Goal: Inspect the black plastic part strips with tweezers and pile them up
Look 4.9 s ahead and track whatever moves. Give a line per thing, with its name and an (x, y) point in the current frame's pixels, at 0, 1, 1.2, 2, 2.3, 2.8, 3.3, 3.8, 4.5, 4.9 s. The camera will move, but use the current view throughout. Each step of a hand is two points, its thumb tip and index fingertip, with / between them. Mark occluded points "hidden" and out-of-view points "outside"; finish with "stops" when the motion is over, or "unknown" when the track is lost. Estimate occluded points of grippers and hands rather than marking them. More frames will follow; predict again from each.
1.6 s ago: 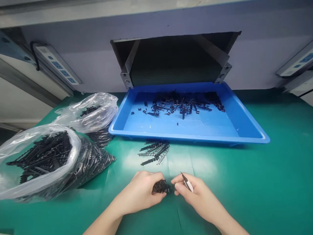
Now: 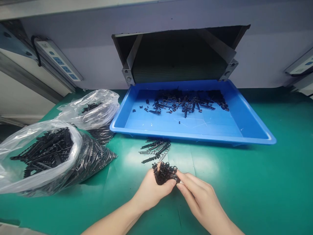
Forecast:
bundle of black plastic strips: (165, 174) (140, 154) (143, 159) (163, 166) (161, 163) (161, 162) (160, 162) (139, 146) (154, 162) (161, 163)
black-tipped metal tweezers: hidden (188, 181) (190, 181) (184, 169) hidden hidden hidden (181, 171) (187, 171) (187, 168)
left hand: (173, 180)/(173, 178) (142, 158)/(141, 157) (144, 164)/(143, 167) (176, 174)/(172, 172) (173, 170)/(169, 169) (172, 168)/(167, 170) (171, 165)/(164, 173) (142, 148)/(142, 148) (161, 166)/(159, 164) (173, 174)/(172, 171)
right hand: (181, 183)/(171, 171) (179, 177)/(178, 183) (179, 175)/(178, 179) (183, 168)/(175, 164) (176, 174)/(168, 164) (175, 173)/(167, 165) (174, 172)/(166, 163) (174, 170)/(170, 162) (174, 164)/(172, 169) (175, 164)/(171, 166)

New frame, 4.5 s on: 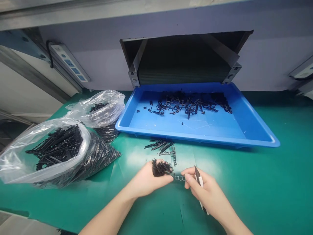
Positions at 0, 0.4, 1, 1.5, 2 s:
bundle of black plastic strips: (162, 169) (170, 171) (165, 165) stops
black plastic strip: (178, 178) (181, 177) (177, 168) (174, 166) (174, 165)
left hand: (171, 175)/(168, 172) (186, 187)/(182, 181) (176, 169)/(171, 171) (174, 166)/(168, 175) (173, 165)/(166, 178)
right hand: (185, 174)/(181, 178) (186, 174)/(181, 175) (181, 175)/(173, 167) (179, 174)/(172, 166) (178, 173)/(170, 165)

